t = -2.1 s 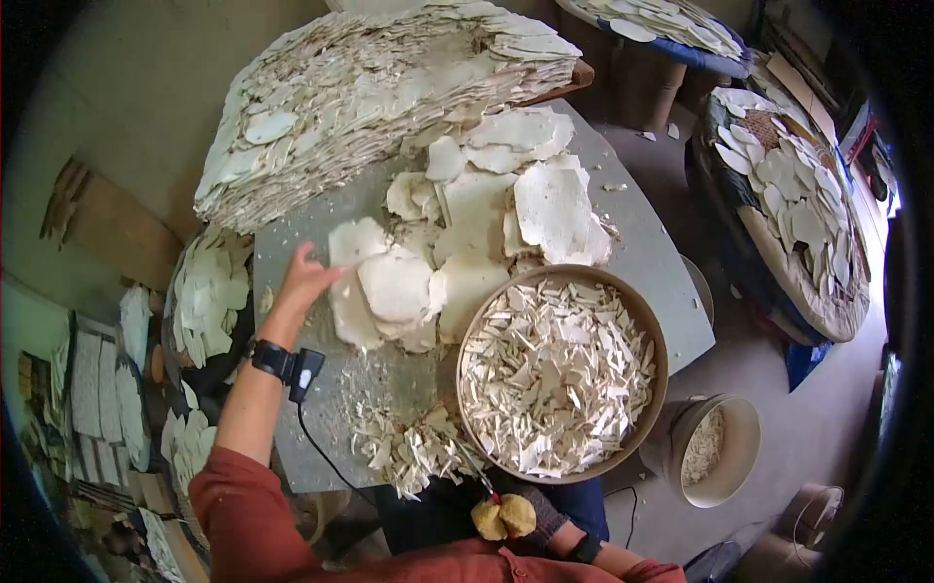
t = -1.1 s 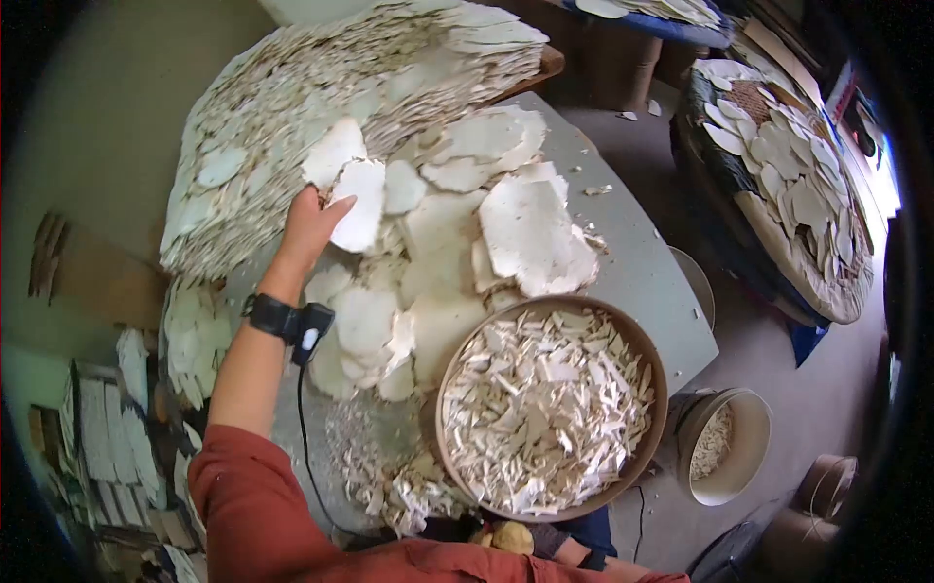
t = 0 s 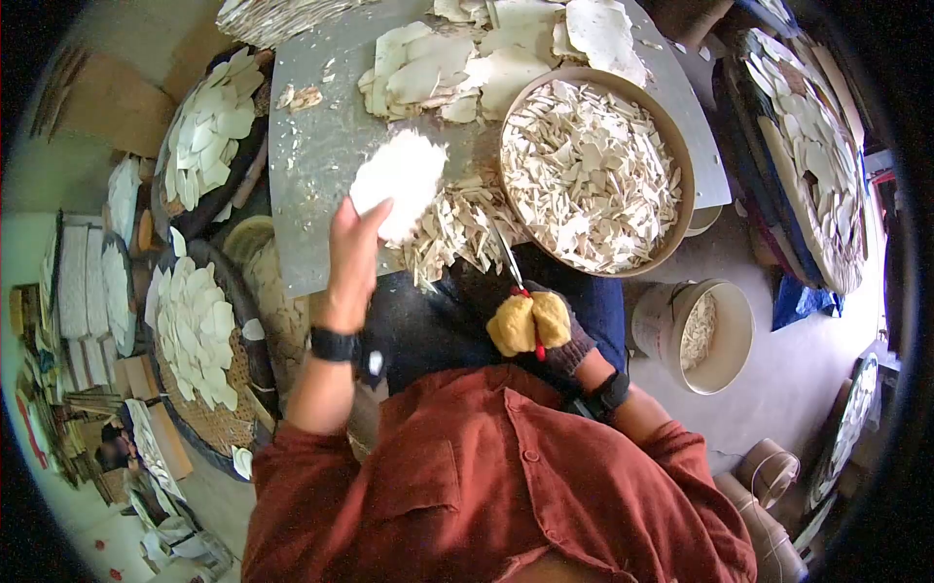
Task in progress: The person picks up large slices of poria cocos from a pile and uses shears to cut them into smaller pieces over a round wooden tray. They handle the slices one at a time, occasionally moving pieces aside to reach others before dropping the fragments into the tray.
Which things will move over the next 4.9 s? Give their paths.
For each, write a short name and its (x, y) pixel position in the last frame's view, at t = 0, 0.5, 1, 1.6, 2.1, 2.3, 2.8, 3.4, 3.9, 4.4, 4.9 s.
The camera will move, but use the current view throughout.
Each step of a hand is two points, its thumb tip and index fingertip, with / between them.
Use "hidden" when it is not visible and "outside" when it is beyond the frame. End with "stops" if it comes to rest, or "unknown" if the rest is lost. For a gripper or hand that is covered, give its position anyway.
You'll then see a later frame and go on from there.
shears with yellow padded handles: (522, 296) (488, 281) (490, 288) (491, 283) (485, 290) (486, 291) (492, 294) (493, 289) (499, 287) (506, 281) (495, 294)
oval white poria slice: (398, 182) (426, 251) (427, 252) (419, 232) (417, 238) (418, 239) (431, 249) (431, 242) (440, 252) (444, 249) (422, 237)
left hand: (392, 203)/(383, 183) (421, 271)/(383, 241) (430, 268)/(392, 232) (411, 253)/(369, 226) (420, 249)/(376, 214) (422, 251)/(379, 215) (433, 263)/(397, 218) (425, 251)/(404, 222) (429, 256)/(423, 222) (436, 251)/(424, 210) (415, 237)/(385, 213)
right hand: (526, 297)/(516, 297) (484, 299)/(465, 295) (479, 304)/(466, 300) (495, 299)/(475, 297) (477, 309)/(463, 315) (481, 303)/(466, 312) (482, 315)/(472, 311) (479, 338)/(477, 308) (489, 312)/(480, 312) (504, 298)/(488, 299) (486, 327)/(479, 320)

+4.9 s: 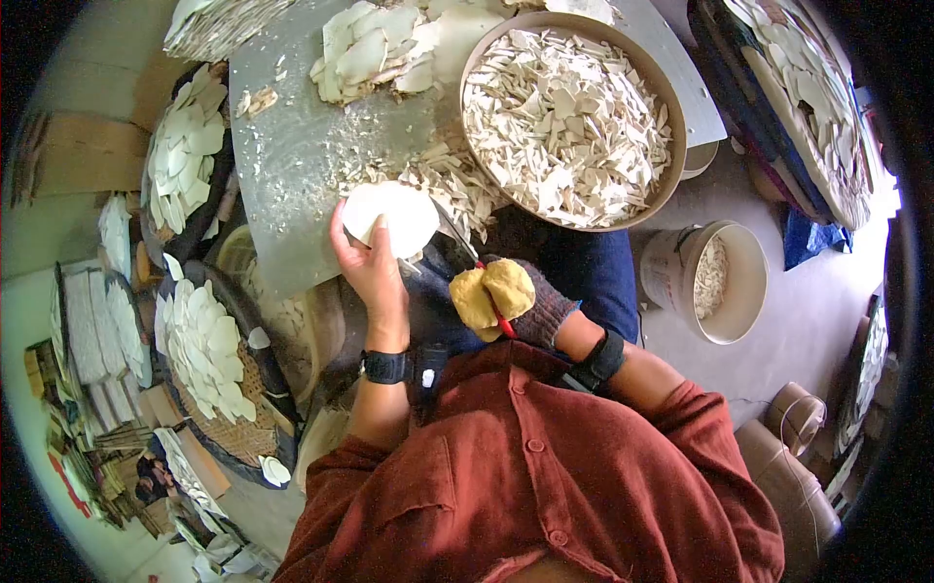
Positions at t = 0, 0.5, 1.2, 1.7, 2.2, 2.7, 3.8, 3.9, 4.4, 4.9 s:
oval white poria slice: (390, 219) (399, 218) (415, 227) (410, 240) (405, 244) hidden hidden hidden hidden hidden
angular white poria slice: (362, 58) (362, 58) (362, 58) (362, 58) (362, 58) (362, 58) (396, 204) (401, 214) (405, 226) (393, 231)
left hand: (381, 220)/(347, 200) (391, 218)/(360, 191) (406, 227)/(389, 193) (403, 237)/(387, 200) (400, 240)/(390, 199) (572, 36)/(578, 15) (385, 222)/(377, 199) (388, 234)/(384, 212) (401, 254)/(389, 221) (396, 243)/(364, 214)
right hand: (475, 304)/(468, 296) (468, 304)/(458, 296) (490, 261)/(463, 274) (471, 293)/(460, 292) (473, 295)/(460, 302) (492, 321)/(487, 302) (480, 292)/(475, 281) (476, 292)/(471, 276) (498, 283)/(479, 274) (468, 300)/(457, 292)

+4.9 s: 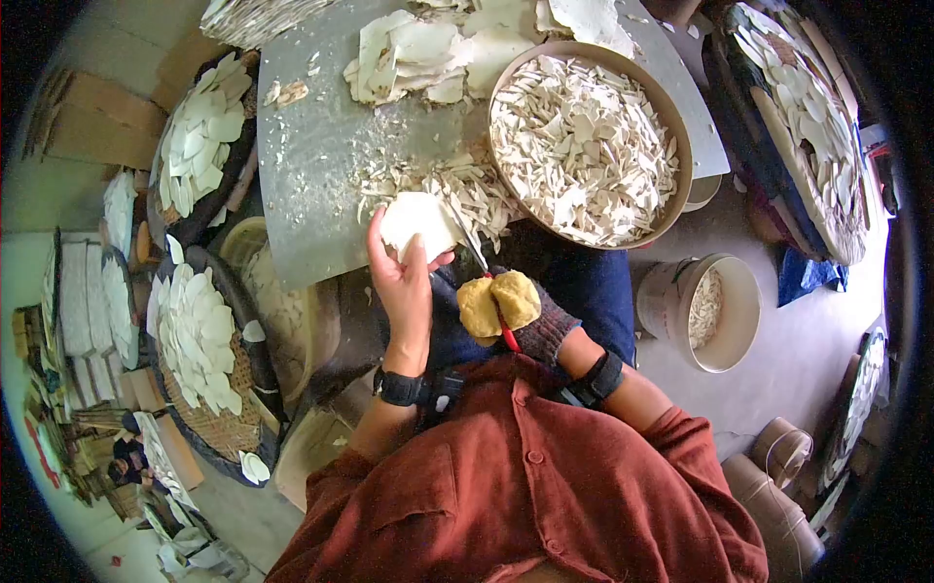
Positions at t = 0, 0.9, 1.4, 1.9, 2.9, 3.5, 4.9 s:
shears with yellow padded handles: (489, 277) (491, 275) (500, 266) (485, 263) (477, 257) (477, 267) (478, 287)
angular white poria slice: (417, 227) (432, 225) (448, 236) (420, 205) (429, 218) (411, 206) (270, 270)
left hand: (419, 240)/(390, 209) (429, 233)/(416, 195) (441, 238)/(433, 200) (415, 206)/(397, 178) (427, 219)/(427, 187) (410, 211)/(392, 187) (264, 276)/(268, 262)
right hand: (479, 304)/(468, 296) (491, 289)/(471, 293) (504, 278)/(486, 276) (477, 293)/(465, 290) (470, 273)/(461, 280) (469, 312)/(462, 290) (476, 312)/(475, 311)

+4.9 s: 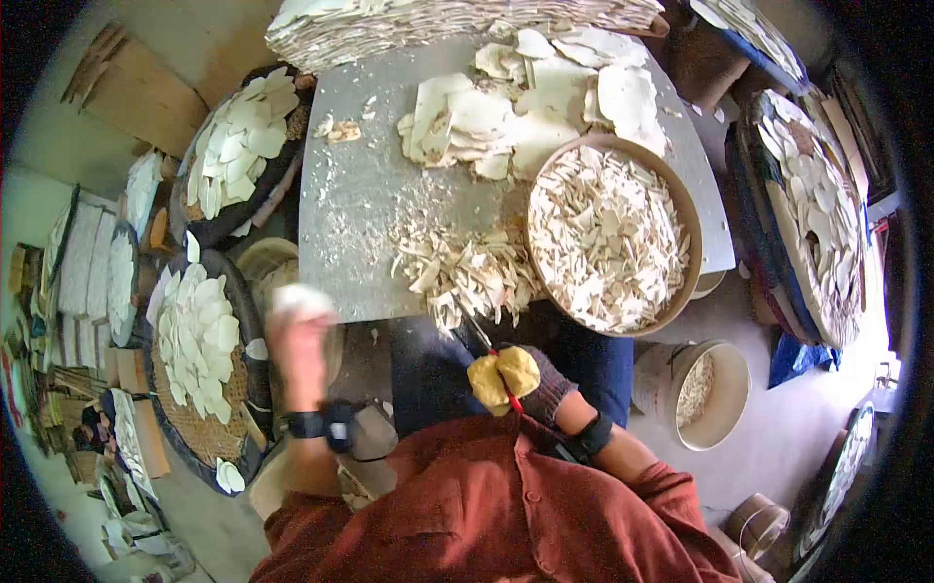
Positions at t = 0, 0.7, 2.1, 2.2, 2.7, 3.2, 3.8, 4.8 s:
shears with yellow padded handles: (493, 354) (497, 354) (495, 348) (495, 349) (508, 348) (501, 349) (495, 333) (486, 344)
small white poria fragment: hidden (436, 143) (465, 290) (464, 295) (304, 291) hidden hidden hidden
small brown-spotted poria fragment: hidden hidden hidden hidden hidden (435, 130) (465, 279) (448, 291)
left hand: (295, 308)/(299, 294) (428, 147)/(420, 146) (458, 295)/(455, 282) (459, 295)/(455, 281) (300, 286)/(300, 267) (429, 146)/(421, 145) (465, 286)/(461, 266) (442, 292)/(438, 277)
right hand: (488, 376)/(486, 375) (500, 373)/(494, 370) (489, 365)/(483, 359) (492, 362)/(481, 362) (504, 360)/(492, 370) (501, 366)/(492, 363) (503, 346)/(486, 340) (495, 357)/(480, 350)

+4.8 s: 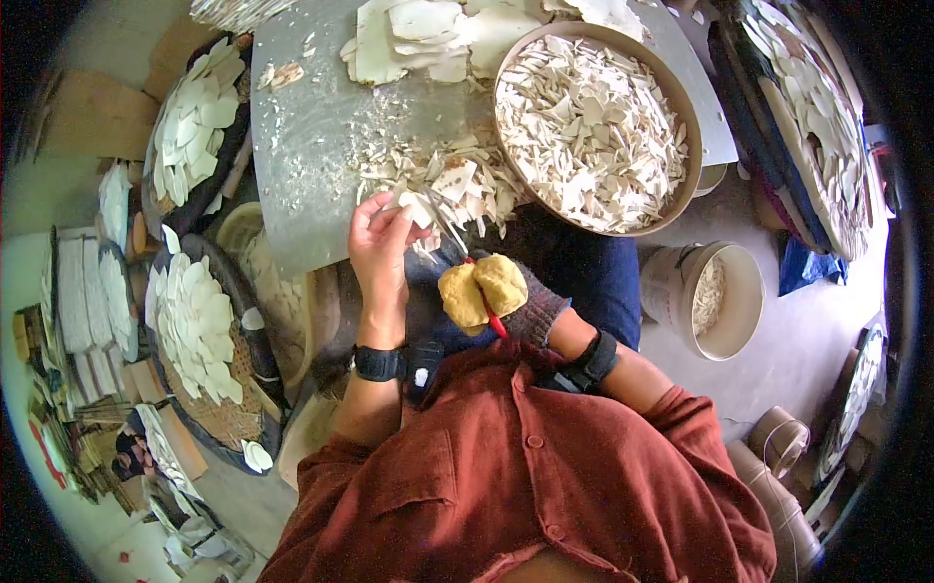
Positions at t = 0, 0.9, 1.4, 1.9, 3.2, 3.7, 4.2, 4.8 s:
shears with yellow padded handles: (470, 262) (471, 314) (493, 312) (497, 297) (512, 239) (506, 245) (494, 258) (495, 262)
small white poria offcut: hidden (410, 184) (328, 272) hidden hidden hidden hidden hidden
broad rough-edged poria slice: (425, 19) (425, 19) (425, 19) (425, 19) (422, 180) (426, 205) (410, 186) (416, 185)
left hand: (408, 212)/(402, 196) (412, 189)/(410, 179) (322, 260)/(322, 249) (353, 117)/(347, 99) (411, 209)/(391, 183) (420, 223)/(377, 201) (416, 203)/(364, 177) (421, 200)/(381, 166)
right hand: (482, 275)/(464, 270) (458, 338)/(443, 324) (481, 318)/(465, 320) (490, 293)/(480, 305) (510, 260)/(488, 260) (493, 275)/(479, 259) (481, 293)/(474, 280) (483, 293)/(477, 283)

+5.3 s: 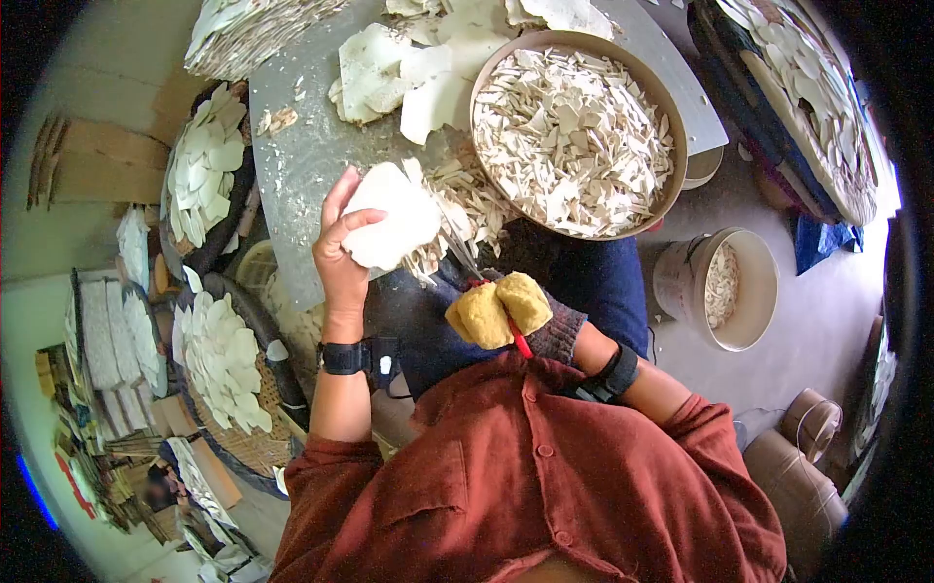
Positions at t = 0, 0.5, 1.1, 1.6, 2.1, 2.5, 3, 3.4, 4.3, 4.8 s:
shears with yellow padded handles: (485, 284) (480, 280) (488, 259) (487, 274) (486, 270) (489, 264) (490, 278) stops
broad rough-edged poria slice: (388, 216) (399, 228) (423, 236) (411, 233) (423, 240) (431, 248) (409, 235) (420, 242) (415, 236) (424, 253)
left hand: (387, 226)/(386, 215) (397, 238)/(400, 231) (416, 250)/(385, 217) (409, 244)/(383, 212) (418, 250)/(400, 213) (424, 256)/(407, 211) (395, 241)/(365, 222) (404, 244)/(378, 219) (399, 232)/(381, 212) (411, 242)/(411, 214)
right hand: (502, 296)/(487, 298) (492, 293)/(470, 298) (490, 274)/(471, 277) (477, 314)/(472, 297) (481, 289)/(473, 291) (489, 283)/(470, 282) (482, 314)/(480, 302) (490, 286)/(483, 285) (481, 314)/(480, 304) (486, 315)/(486, 301)

